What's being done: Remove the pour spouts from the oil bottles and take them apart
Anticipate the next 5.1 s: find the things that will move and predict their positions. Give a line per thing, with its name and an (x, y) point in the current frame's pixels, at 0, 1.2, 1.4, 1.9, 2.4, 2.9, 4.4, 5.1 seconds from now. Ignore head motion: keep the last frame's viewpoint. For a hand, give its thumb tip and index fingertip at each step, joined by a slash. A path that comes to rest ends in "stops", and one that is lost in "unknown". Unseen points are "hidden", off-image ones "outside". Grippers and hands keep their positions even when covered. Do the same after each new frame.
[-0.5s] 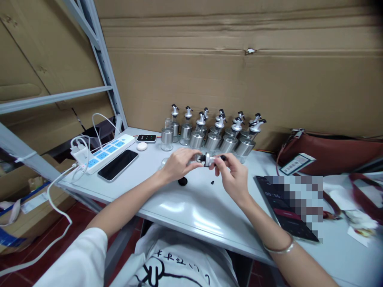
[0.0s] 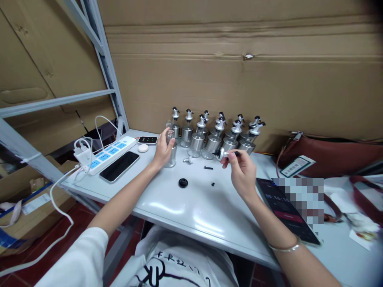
glass oil bottle with steel sleeve: (171, 150) (183, 140) stops
silver pour spout: (223, 153) (213, 158) (211, 159) (203, 168) (198, 170) (198, 171) (190, 164) (193, 166)
black spout lever: (236, 153) (224, 159) (221, 159) (210, 164) (204, 165) (203, 167) (206, 169) (205, 169)
round black stopper: (217, 153) (208, 157) (207, 158) (200, 166) (194, 174) (194, 174) hidden hidden
left hand: (174, 138)/(170, 128) (176, 150)/(164, 133) (175, 150)/(165, 133) (206, 177)/(203, 161) (202, 174)/(194, 173) (202, 175)/(194, 174) (195, 164)/(197, 163) (197, 168)/(197, 167)
right hand: (230, 153)/(228, 157) (217, 159)/(217, 160) (215, 160)/(216, 159) (206, 166)/(209, 160) (204, 169)/(203, 162) (205, 170)/(201, 168) (210, 172)/(205, 171) (212, 171)/(205, 171)

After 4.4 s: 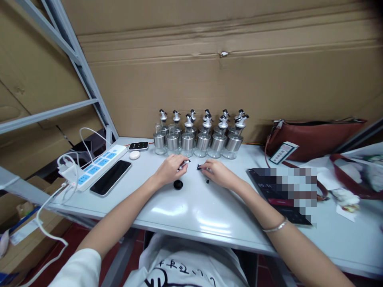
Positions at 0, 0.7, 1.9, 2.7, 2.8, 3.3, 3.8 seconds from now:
silver pour spout: (183, 165) (186, 167) (192, 167) (186, 166) stops
small black spout cap: (189, 161) (191, 164) hidden hidden hidden hidden (208, 178)
left hand: (187, 165)/(189, 163) (190, 168)/(190, 167) (195, 170)/(193, 170) (191, 166)/(188, 166) stops
right hand: (204, 170)/(199, 170) (205, 169)/(199, 170) (203, 161)/(203, 171) (206, 174)/(212, 175) (208, 173)/(211, 173) (205, 175)/(213, 173) (206, 173)/(207, 179)

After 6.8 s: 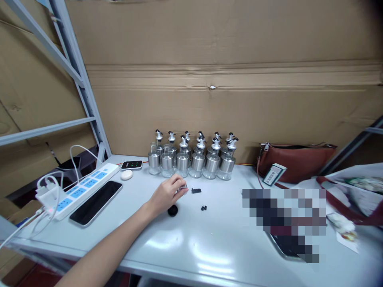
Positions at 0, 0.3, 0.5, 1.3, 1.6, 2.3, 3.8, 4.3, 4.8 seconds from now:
silver pour spout: (182, 187) (187, 188) (190, 193) (191, 195) (188, 194) (192, 196) (191, 196) (188, 204) (189, 200)
round black stopper: hidden hidden (183, 194) (189, 194) (191, 194) (197, 196) (197, 197) (192, 203) (192, 197)
left hand: (186, 189)/(186, 187) (186, 190)/(183, 190) (189, 195)/(185, 197) (190, 189)/(185, 194) (186, 185)/(179, 196) (190, 194)/(184, 198) (201, 206)/(195, 189) (188, 200)/(188, 199) (187, 197)/(188, 197)

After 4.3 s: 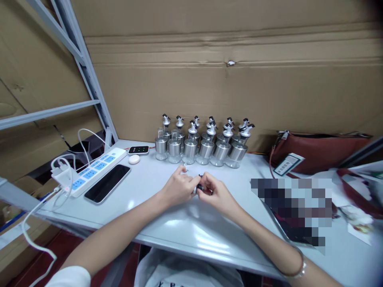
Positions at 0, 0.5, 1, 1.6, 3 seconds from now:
silver pour spout: (196, 189) (196, 186) (189, 190) (189, 187) (185, 182)
round black stopper: (200, 188) (200, 183) (192, 191) (194, 188) (189, 182)
left hand: (195, 185)/(195, 184) (194, 182)/(195, 183) (188, 192)/(190, 192) (188, 188)/(191, 187) (188, 185)/(184, 185)
right hand: (197, 191)/(204, 189) (195, 188)/(202, 187) (198, 195)/(200, 204) (193, 190)/(200, 192) (197, 188)/(193, 192)

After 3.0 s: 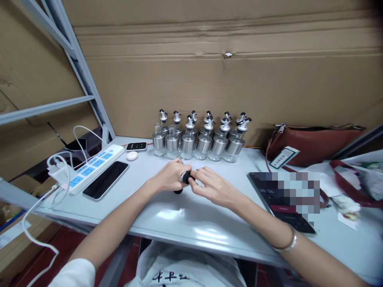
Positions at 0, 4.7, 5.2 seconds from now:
silver pour spout: (183, 177) (158, 165) (158, 165)
round black stopper: (187, 177) (187, 192) (187, 192)

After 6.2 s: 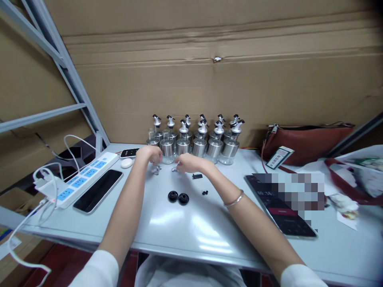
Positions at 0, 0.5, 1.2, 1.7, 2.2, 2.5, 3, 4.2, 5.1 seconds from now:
silver pour spout: (156, 169) (166, 175) (165, 178) (157, 181) (160, 185) (162, 187) stops
glass oil bottle with steel sleeve: (183, 147) (183, 147) (183, 147) (181, 148) (184, 146) (193, 143) (193, 147) (185, 153) (179, 149)
silver pour spout with black lever: (184, 127) (184, 127) (184, 127) (183, 128) (187, 123) (202, 107) (194, 116) (189, 124) (156, 123)
left hand: (154, 168)/(159, 163) (166, 178)/(168, 170) (174, 166)/(168, 160) (163, 177)/(165, 168) unknown
right hand: (179, 168)/(176, 166) (182, 167)/(178, 168) (185, 140)/(183, 137) (179, 141)/(183, 130) (182, 134)/(185, 129) (192, 120)/(196, 115) (189, 123)/(188, 111) (185, 132)/(185, 131) (177, 134)/(177, 133)

